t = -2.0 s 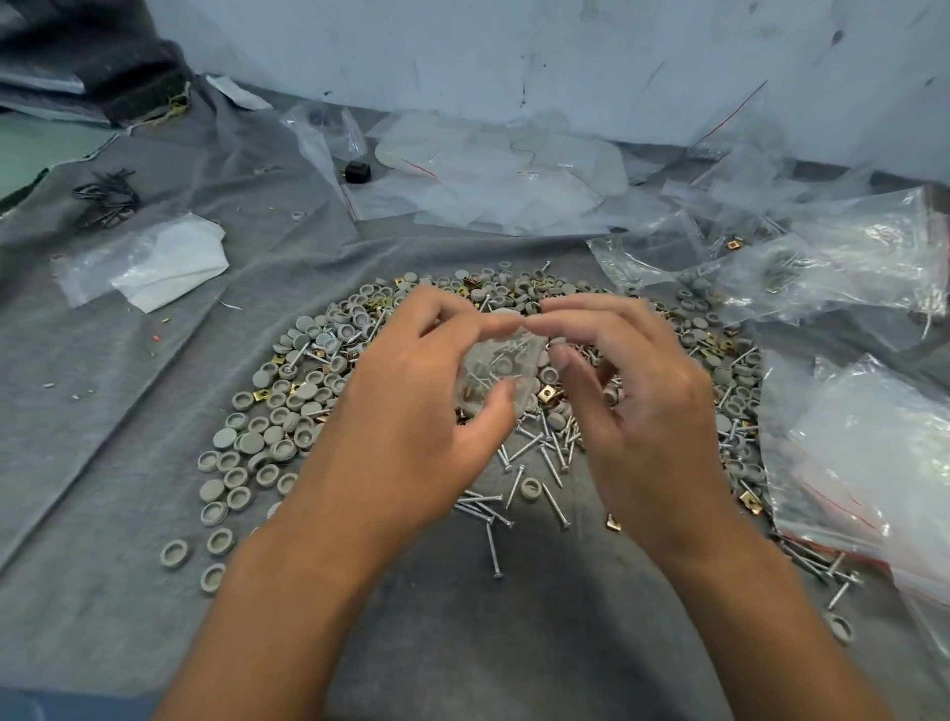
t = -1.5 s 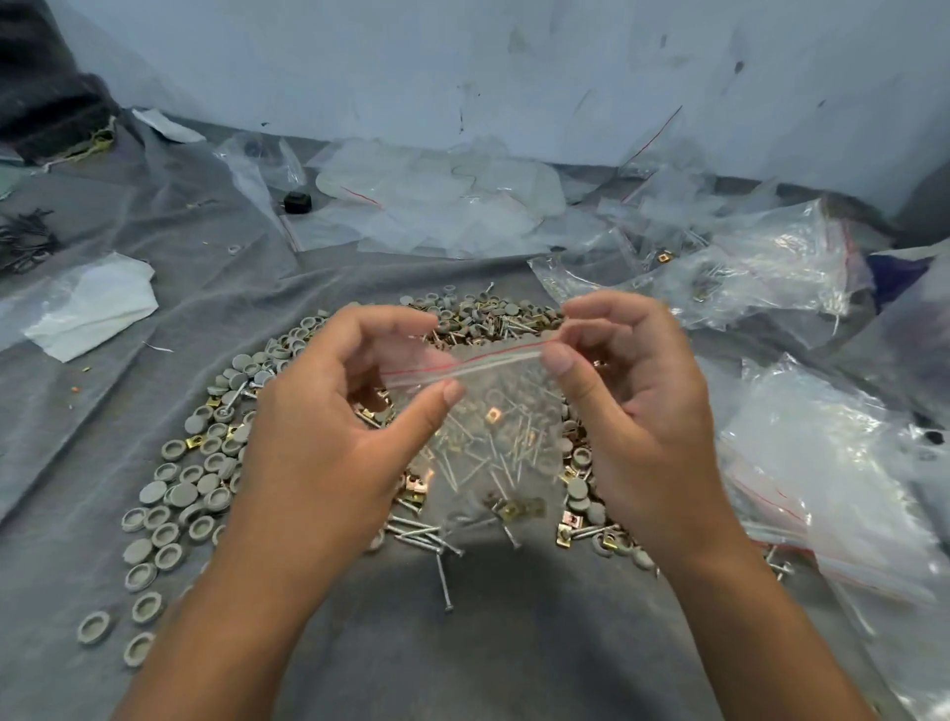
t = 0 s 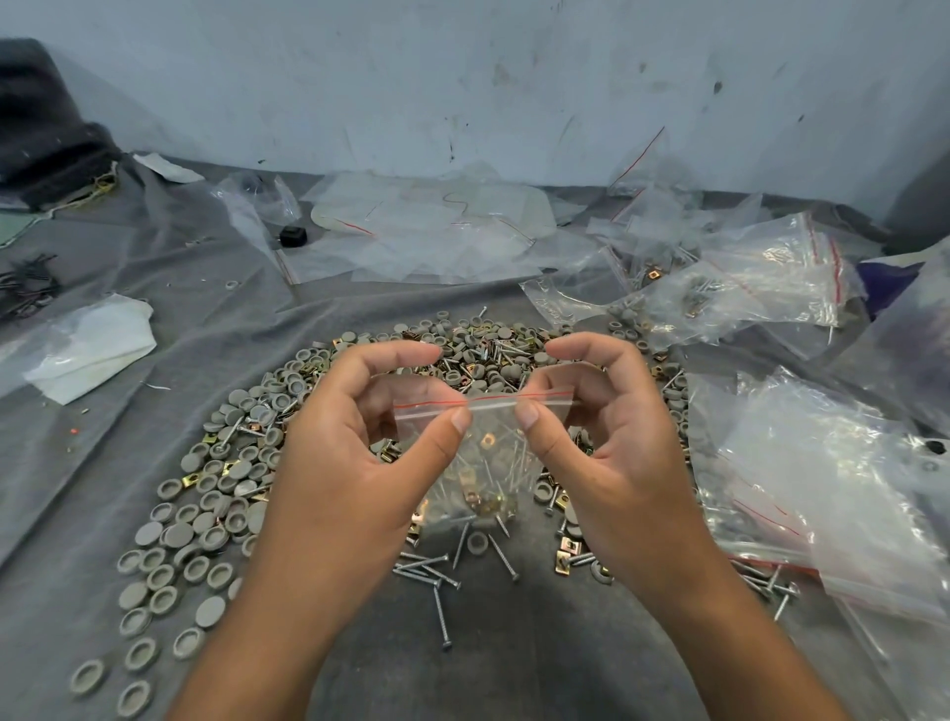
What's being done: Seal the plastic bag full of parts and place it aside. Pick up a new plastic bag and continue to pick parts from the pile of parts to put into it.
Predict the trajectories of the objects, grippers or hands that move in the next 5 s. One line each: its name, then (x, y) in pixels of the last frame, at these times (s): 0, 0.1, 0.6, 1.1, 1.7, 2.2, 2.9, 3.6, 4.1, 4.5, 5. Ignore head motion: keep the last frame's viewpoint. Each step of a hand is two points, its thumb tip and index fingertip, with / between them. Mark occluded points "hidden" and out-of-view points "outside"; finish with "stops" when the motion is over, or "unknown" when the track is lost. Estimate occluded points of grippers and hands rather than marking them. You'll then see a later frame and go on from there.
small clear zip bag with parts: (478, 458) (480, 450) (489, 476) (490, 480) (486, 463) (540, 424) hidden hidden hidden hidden hidden
small clear zip bag with red seal: hidden hidden hidden hidden hidden hidden hidden (878, 385) (548, 461) (457, 424) (512, 442)
left hand: (464, 421)/(440, 357) (464, 419)/(440, 359) (491, 434)/(453, 362) (487, 425)/(436, 360) (477, 435)/(423, 380) (459, 415)/(419, 352) (447, 401)/(433, 344) (487, 436)/(497, 387) (517, 404)/(499, 379) (403, 374)/(369, 368) (532, 481)/(507, 454)
right hand: (520, 400)/(543, 349) (518, 401)/(543, 344) (507, 414)/(538, 353) (501, 408)/(541, 339) (505, 412)/(552, 342) (546, 357)/(570, 328) (803, 494)/(798, 483) (852, 402)/(866, 351) (625, 334)/(568, 343) (539, 469)/(534, 410) (522, 450)/(544, 419)

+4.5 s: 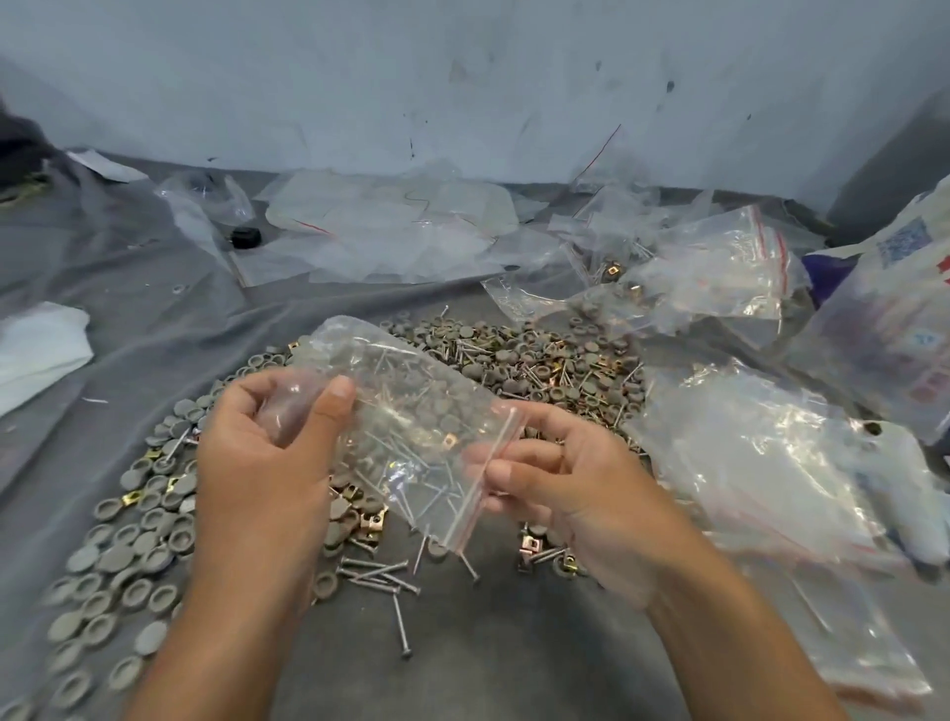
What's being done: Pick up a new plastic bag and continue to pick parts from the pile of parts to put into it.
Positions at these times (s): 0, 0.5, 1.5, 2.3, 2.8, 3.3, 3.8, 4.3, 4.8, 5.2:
small clear zip bag with red seal: (408, 428) (464, 444) (426, 398) (462, 443) (459, 414) (455, 429) (476, 453) (475, 454) (472, 462) (469, 465)
grey round plastic cap: hidden hidden (534, 511) (513, 438) hidden hidden hidden hidden hidden hidden
grey round plastic cap: hidden hidden hidden hidden hidden (561, 542) (565, 541) (576, 449) (521, 441) hidden
left hand: (348, 379)/(313, 374) (485, 483)/(460, 457) (382, 432)/(429, 409) (491, 483)/(470, 425) (464, 449)/(470, 392) (433, 437)/(461, 417) (473, 481)/(498, 450) (492, 481)/(511, 441) (499, 498)/(504, 440) (505, 495)/(505, 423)
right hand: (492, 470)/(489, 410) (472, 452)/(498, 419) (529, 525)/(510, 493) (524, 442)/(512, 417) (531, 431)/(541, 420) (563, 531)/(540, 522) (553, 537)/(550, 528) (579, 455)/(581, 445) (518, 450)/(531, 436) (500, 466)/(500, 454)

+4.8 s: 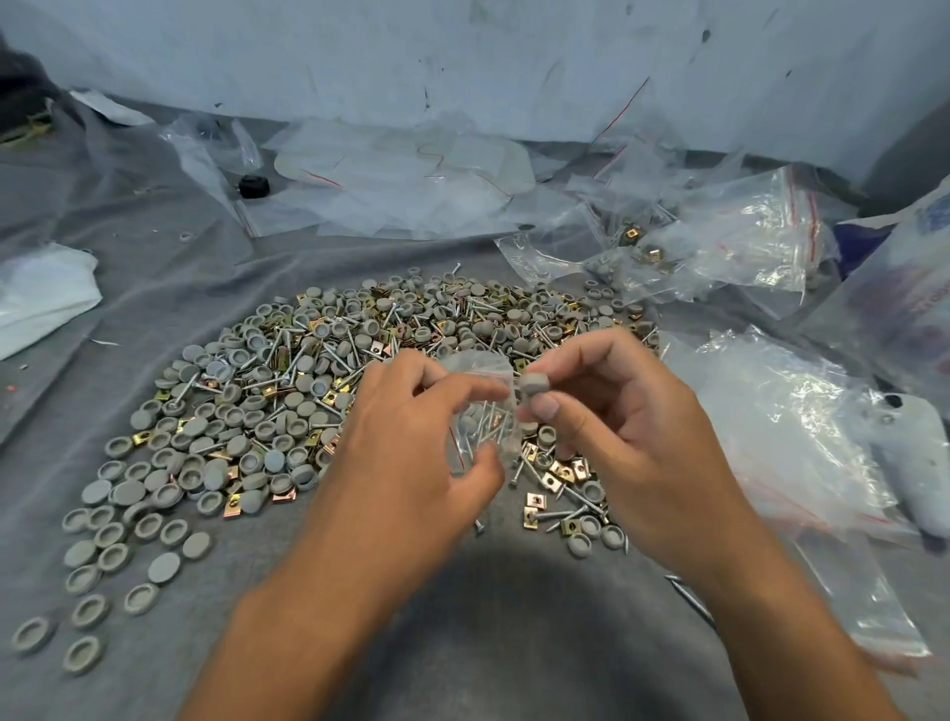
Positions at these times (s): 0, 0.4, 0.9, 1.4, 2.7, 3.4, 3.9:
small clear zip bag with red seal: (481, 410) (478, 413) (476, 407) (489, 414) (504, 422) (488, 431) (469, 428)
left hand: (507, 446)/(514, 390) (514, 443)/(516, 372) (503, 434)/(503, 360) (518, 443)/(521, 363) (541, 453)/(540, 381) (518, 464)/(516, 380) (496, 457)/(491, 381)
right hand: (530, 396)/(544, 380) (509, 414)/(510, 401) (562, 560)/(566, 502) (572, 551)/(554, 514) (525, 424)/(534, 398) (551, 487)/(531, 486) (529, 506)/(514, 491)

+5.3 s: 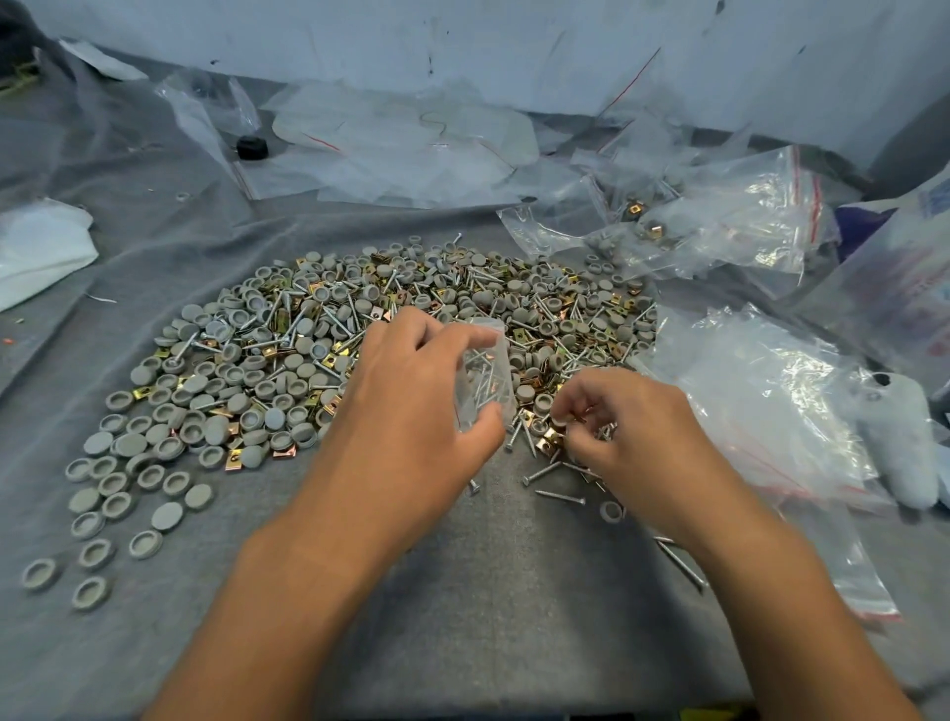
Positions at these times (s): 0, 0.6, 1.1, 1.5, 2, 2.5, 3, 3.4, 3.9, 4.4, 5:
small clear zip bag with red seal: (482, 378) (478, 376) (485, 376) (492, 377) (494, 376) (490, 371) (495, 369) (502, 367) (499, 381) (507, 388) (499, 371)
small brass clips: (566, 422) (554, 441) (575, 396) (520, 368) (511, 361) (526, 354) hidden hidden hidden hidden hidden
small brass clip: hidden hidden (545, 451) (545, 451) (545, 451) (545, 451) (545, 451) (548, 443) (513, 358) hidden hidden
left hand: (512, 406)/(507, 321) (507, 400)/(502, 317) (516, 405)/(509, 319) (527, 407)/(518, 319) (537, 383)/(521, 342) (517, 387)/(517, 364) (522, 387)/(524, 339) (496, 381)/(534, 330) (517, 391)/(532, 333) (532, 397)/(542, 327) (526, 392)/(532, 313)
right hand: (567, 427)/(549, 420) (539, 460)/(547, 434) (529, 408)/(542, 404) (535, 371)/(530, 369) (523, 362)/(525, 357) (529, 362)/(534, 354) (556, 353)/(588, 356) (532, 457)/(532, 434) (520, 369)/(517, 347) (532, 384)/(519, 349) (536, 510)/(528, 468)

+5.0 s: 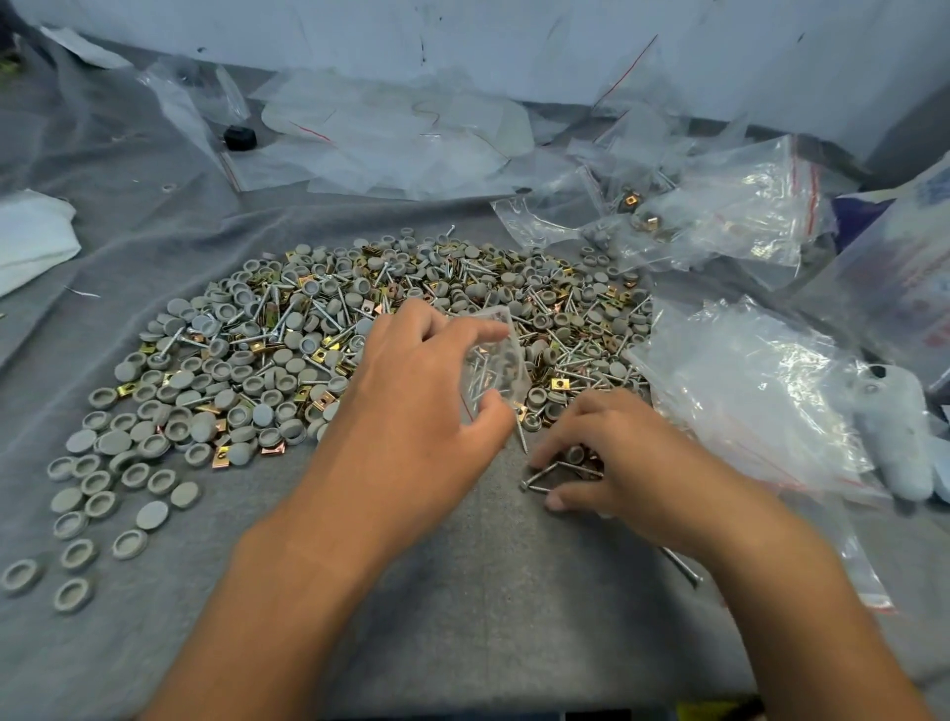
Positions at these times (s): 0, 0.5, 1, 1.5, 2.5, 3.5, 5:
small clear zip bag with red seal: (490, 366) (483, 370) (495, 380) (346, 277) (384, 331) (430, 377) (378, 316)
silver screws: (546, 480) (531, 459) hidden hidden hidden hidden hidden
left hand: (517, 387)/(524, 306) (508, 387)/(517, 310) (526, 398)/(528, 328) (339, 291)/(369, 229) (385, 338)/(421, 285) (457, 391)/(476, 319) (380, 333)/(400, 263)
right hand: (530, 506)/(521, 464) (527, 444)/(525, 453) (512, 375)/(504, 336) (445, 470)/(451, 449) (436, 473)/(432, 467) (443, 379)/(450, 342) (388, 484)/(394, 493)

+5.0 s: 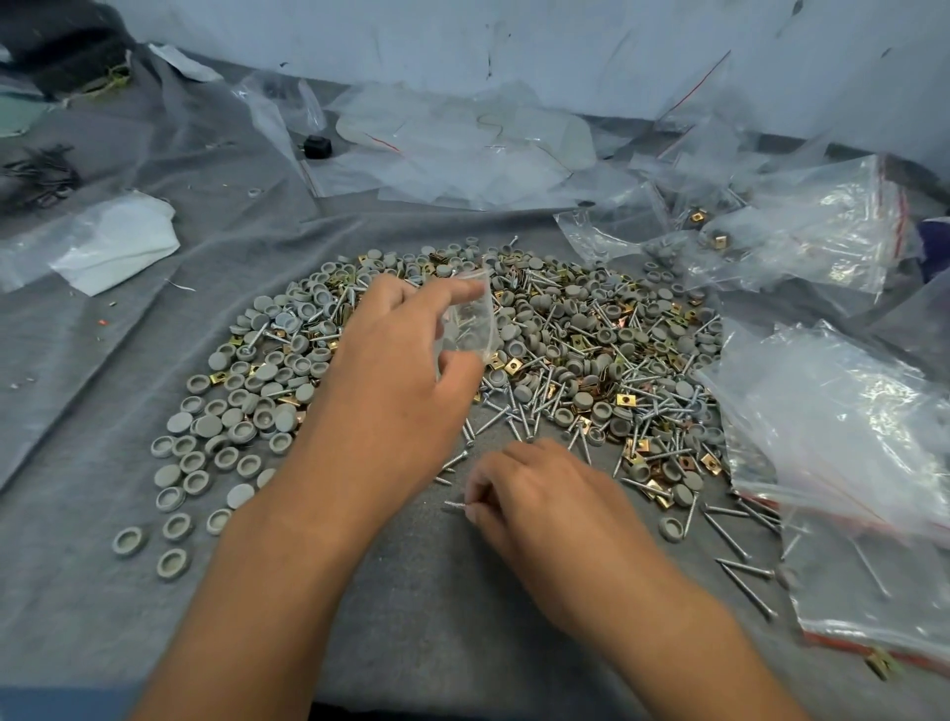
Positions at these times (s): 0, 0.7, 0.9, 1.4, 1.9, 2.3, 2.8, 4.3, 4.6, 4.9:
small clear zip bag with red seal: (465, 323) (479, 340) (508, 366) (517, 351) (533, 391) (548, 402) (565, 409) stops
silver screws: (457, 505) (555, 360) (560, 338) hidden hidden hidden hidden hidden hidden hidden
left hand: (467, 339)/(488, 273) (486, 358)/(509, 284) (517, 386)/(541, 307) (525, 354)/(557, 305) (584, 398)/(570, 338) (576, 340)/(558, 327) (591, 365)/(582, 356) (596, 377)/(572, 301) (592, 366)/(576, 304) (586, 376)/(565, 341)
right hand: (460, 486)/(464, 495) (560, 368)/(530, 362) (568, 338)/(550, 325) (584, 335)/(576, 289) (601, 357)/(591, 340) (614, 360)/(596, 359) (616, 355)/(600, 353) (602, 361)/(586, 369) (608, 363)/(598, 366) (588, 368)/(586, 371)

